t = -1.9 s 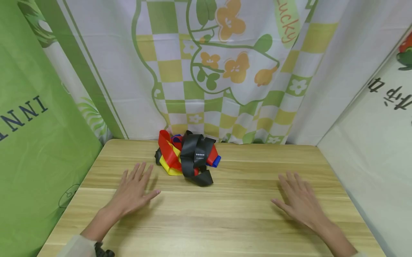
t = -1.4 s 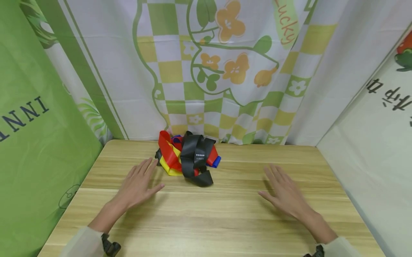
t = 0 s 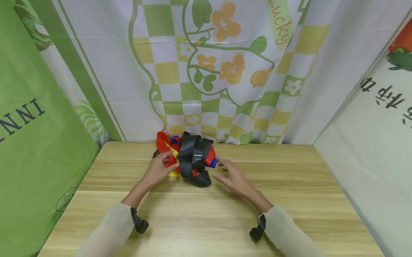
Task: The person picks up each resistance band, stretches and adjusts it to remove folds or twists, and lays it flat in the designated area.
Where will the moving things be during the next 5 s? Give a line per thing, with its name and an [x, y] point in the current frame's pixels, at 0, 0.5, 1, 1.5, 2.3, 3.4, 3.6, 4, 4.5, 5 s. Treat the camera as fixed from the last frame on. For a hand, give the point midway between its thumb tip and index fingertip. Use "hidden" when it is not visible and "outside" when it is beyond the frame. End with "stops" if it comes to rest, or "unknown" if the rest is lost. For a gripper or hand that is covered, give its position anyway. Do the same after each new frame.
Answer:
black resistance band: [192, 162] [192, 162] [193, 161] [195, 161] [200, 161] [205, 162] [205, 162] [205, 164] stops
left hand: [179, 158] [183, 156] [185, 156] [184, 156] [180, 154] [179, 149] [180, 148] [181, 148] stops
right hand: [217, 166] [207, 162] [204, 163] [211, 162] [228, 162] [239, 165] [237, 167] [236, 171] [236, 174] [236, 177]

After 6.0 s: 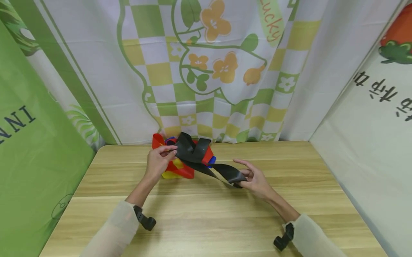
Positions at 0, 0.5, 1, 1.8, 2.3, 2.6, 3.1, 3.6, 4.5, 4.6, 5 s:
black resistance band: [207, 168] [207, 168] [214, 168] [221, 167] [225, 169] [231, 168] [240, 174] [253, 179] [273, 191] [274, 192] [276, 197]
left hand: [180, 149] [182, 149] [187, 148] [197, 146] [203, 146] [206, 144] [218, 143] [237, 145] [260, 154] [262, 155] [268, 160]
right hand: [238, 171] [240, 176] [247, 182] [253, 185] [256, 186] [260, 187] [267, 194] [277, 203] [296, 218] [296, 219] [297, 224]

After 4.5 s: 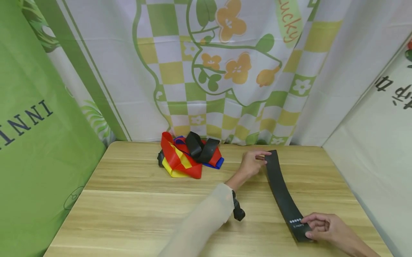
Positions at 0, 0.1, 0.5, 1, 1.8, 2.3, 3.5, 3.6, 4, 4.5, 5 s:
black resistance band: [283, 197] [283, 198] [285, 203] [286, 206] [285, 206] stops
left hand: [270, 158] [272, 159] [278, 164] [280, 168] [276, 170] [272, 168] [245, 156] [242, 155] [225, 153] [203, 151] [197, 155]
right hand: [306, 226] [306, 227] [306, 233] [305, 236] [304, 238] [305, 225] [274, 174] [272, 172] [263, 165] [249, 159] [237, 156]

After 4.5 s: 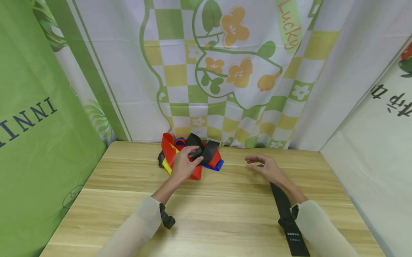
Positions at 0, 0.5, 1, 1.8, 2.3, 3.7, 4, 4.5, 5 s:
black resistance band: [203, 151] [203, 151] [203, 151] [203, 152] [203, 153] [205, 155] [208, 157] [210, 154] [214, 156]
left hand: [204, 152] [197, 156] [198, 156] [201, 158] [202, 158] [193, 156] [191, 157] [198, 160] [198, 154]
right hand: [249, 161] [237, 158] [228, 152] [219, 146] [217, 145] [231, 146] [234, 150] [239, 153] [240, 156]

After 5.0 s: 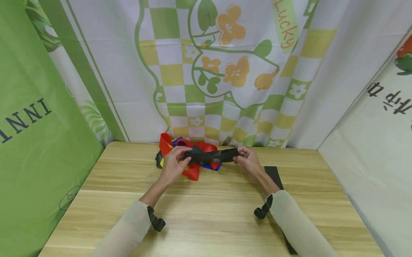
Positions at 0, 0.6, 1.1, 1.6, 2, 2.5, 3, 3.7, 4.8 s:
black resistance band: [211, 156] [214, 157] [215, 156] [215, 156] [215, 153] [217, 150] [217, 148] [221, 154] [244, 177]
left hand: [195, 154] [195, 147] [196, 139] [198, 134] [203, 128] [205, 122] [204, 118] [209, 123] [234, 141]
right hand: [238, 156] [238, 160] [233, 161] [231, 165] [232, 167] [232, 170] [236, 171] [242, 180] [260, 205]

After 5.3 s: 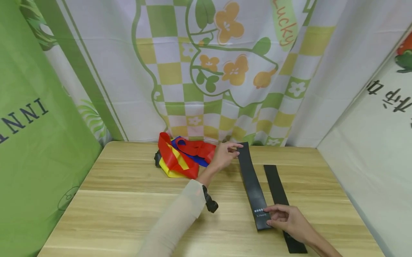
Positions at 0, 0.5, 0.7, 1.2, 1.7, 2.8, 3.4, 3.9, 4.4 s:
black resistance band: [252, 186] [257, 194] [259, 196] [262, 201] [264, 204] stops
left hand: [244, 150] [250, 158] [252, 161] [256, 166] [257, 168] [245, 160] [225, 153] [205, 148] [201, 149]
right hand: [267, 214] [273, 222] [274, 224] [276, 231] [277, 235] [265, 200] [252, 184] [241, 170] [232, 160]

